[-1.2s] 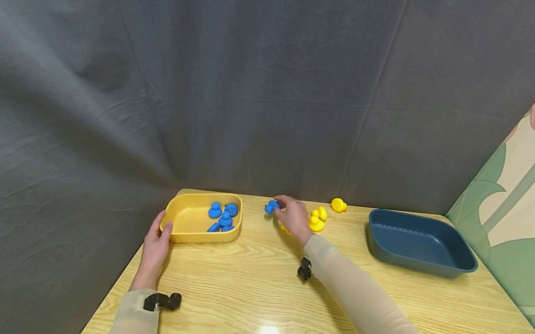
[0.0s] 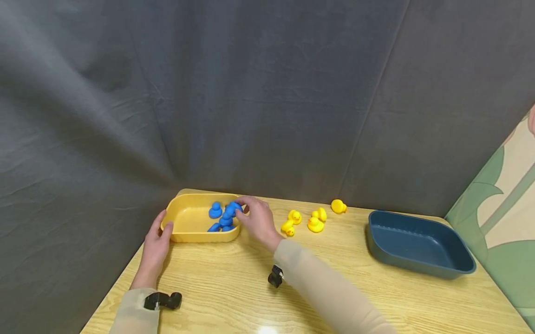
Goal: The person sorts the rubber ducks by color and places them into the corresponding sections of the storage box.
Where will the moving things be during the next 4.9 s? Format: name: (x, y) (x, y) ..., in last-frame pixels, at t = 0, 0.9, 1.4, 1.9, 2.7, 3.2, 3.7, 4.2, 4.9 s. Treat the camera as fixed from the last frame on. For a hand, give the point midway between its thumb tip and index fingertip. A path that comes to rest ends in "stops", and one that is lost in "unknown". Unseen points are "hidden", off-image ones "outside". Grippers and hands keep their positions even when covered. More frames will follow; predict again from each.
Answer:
blue rubber duck: (232, 210) (216, 216) stops
right hand: (241, 206) (229, 213) (232, 213) (244, 215) (266, 221) (289, 231) (311, 236) (348, 239) (402, 234)

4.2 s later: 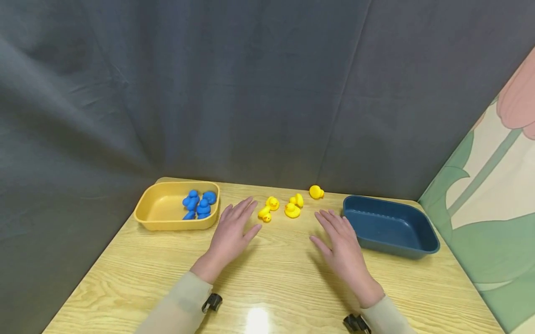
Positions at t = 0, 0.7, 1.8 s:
right hand: (319, 226) (372, 220) (423, 226)

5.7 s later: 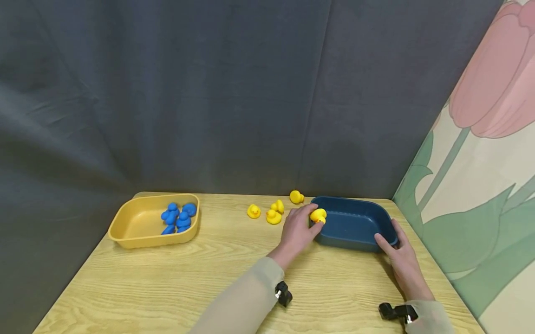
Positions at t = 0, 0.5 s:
yellow rubber duck: (318, 216) (327, 231)

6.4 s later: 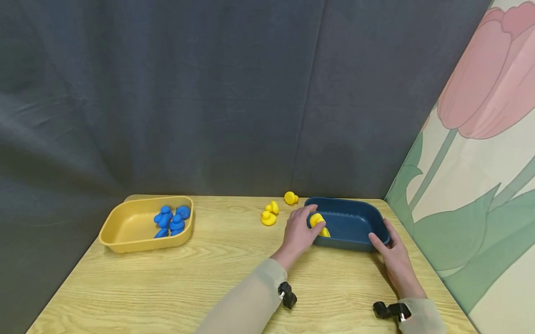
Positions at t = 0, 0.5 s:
left hand: (327, 214) (315, 209)

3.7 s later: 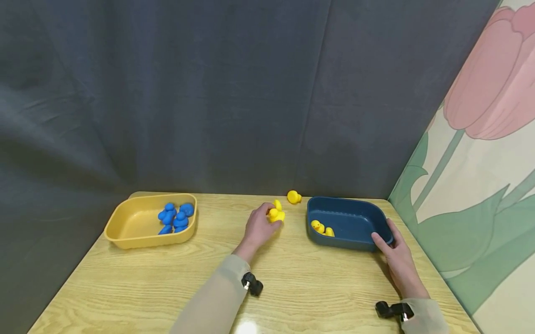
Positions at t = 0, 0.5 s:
yellow rubber duck: (277, 215) (289, 211)
left hand: (284, 215) (296, 211)

